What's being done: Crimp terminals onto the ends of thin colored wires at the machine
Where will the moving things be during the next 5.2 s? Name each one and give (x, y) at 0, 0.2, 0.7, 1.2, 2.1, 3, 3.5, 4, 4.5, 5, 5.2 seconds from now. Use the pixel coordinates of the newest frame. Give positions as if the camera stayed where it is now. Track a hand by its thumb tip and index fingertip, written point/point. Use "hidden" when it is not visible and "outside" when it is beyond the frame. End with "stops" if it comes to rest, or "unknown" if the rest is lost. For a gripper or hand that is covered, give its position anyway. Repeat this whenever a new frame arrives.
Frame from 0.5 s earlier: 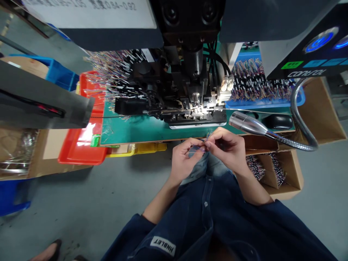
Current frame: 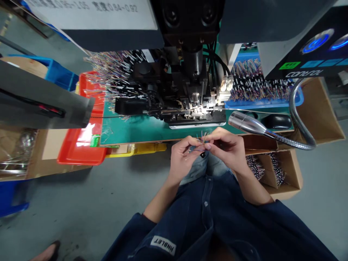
short black cable with colored wires: (203, 146) (204, 146) (204, 146) (205, 145) (197, 143) (193, 134) (191, 128) (190, 126) stops
left hand: (208, 147)/(202, 150) (209, 149)/(202, 148) (208, 150)/(205, 150) (209, 154)/(206, 151) (201, 139)/(196, 144) (195, 130)/(194, 136) (194, 125)/(191, 130) (192, 123)/(192, 128) (194, 124)/(194, 132) (193, 123)/(193, 130) (192, 123)/(193, 129)
right hand: (204, 145)/(203, 141) (203, 146)/(205, 147) (202, 151)/(203, 150) (204, 141)/(206, 146) (199, 136)/(193, 138) (196, 127)/(190, 127) (196, 116)/(194, 126) (196, 115)/(193, 125) (193, 118)/(193, 128) (196, 114)/(194, 125) (196, 115)/(193, 124)

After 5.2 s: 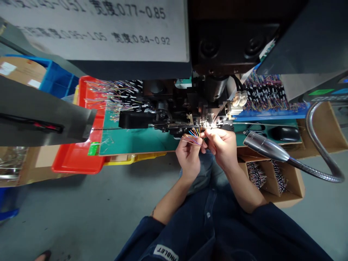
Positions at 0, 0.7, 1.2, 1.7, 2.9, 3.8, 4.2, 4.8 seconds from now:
right hand: (205, 129)/(200, 138) (203, 130)/(202, 146) (203, 128)/(199, 138) (202, 132)/(198, 140) (203, 131)/(199, 139) (200, 132)/(197, 138) stops

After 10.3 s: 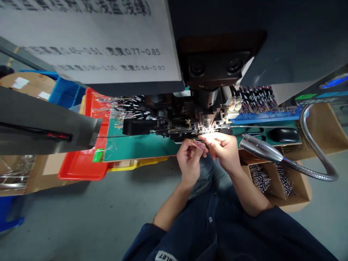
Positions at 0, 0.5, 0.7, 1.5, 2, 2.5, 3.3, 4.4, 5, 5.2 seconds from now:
short black cable with colored wires: (201, 146) (226, 164) (294, 159) hidden hidden hidden hidden hidden hidden hidden
short black cable with colored wires: hidden hidden hidden hidden hidden (148, 152) (195, 169) (202, 173) (199, 170) (206, 167)
left hand: (202, 143)/(199, 149) (220, 158)/(217, 158) (222, 159)/(221, 159) (227, 168)/(225, 168) (150, 136)/(146, 129) (153, 145)/(152, 145) (189, 179)/(189, 177) (208, 163)/(203, 163) (203, 162)/(197, 164) (208, 164)/(202, 165)
right hand: (203, 138)/(200, 141) (224, 173)/(224, 169) (289, 157)/(287, 154) (280, 96)/(274, 92) unknown

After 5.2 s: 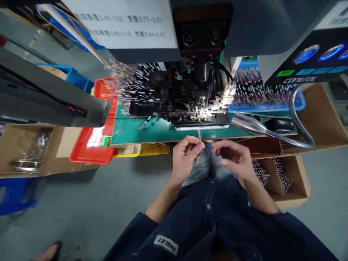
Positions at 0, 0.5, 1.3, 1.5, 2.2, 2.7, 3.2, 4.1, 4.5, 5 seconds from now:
short black cable with colored wires: (202, 147) (208, 146) (207, 145) (206, 144) (206, 143) (205, 141) (199, 140) (198, 130) stops
left hand: (204, 143)/(198, 146) (210, 147)/(205, 147) (209, 146)/(204, 148) (210, 146)/(205, 147) (207, 145)/(203, 149) (207, 147)/(203, 146) (202, 134)/(199, 139) (196, 128)/(194, 130) (196, 126)/(194, 129) (198, 128)/(197, 131)
right hand: (215, 157)/(211, 149) (208, 141)/(208, 145) (206, 142)/(207, 145) (205, 145)/(205, 146) (202, 143)/(203, 148) (202, 133)/(201, 140) (203, 128)/(198, 127) (200, 118)/(197, 127) (200, 117)/(197, 127) (197, 120)/(197, 129)

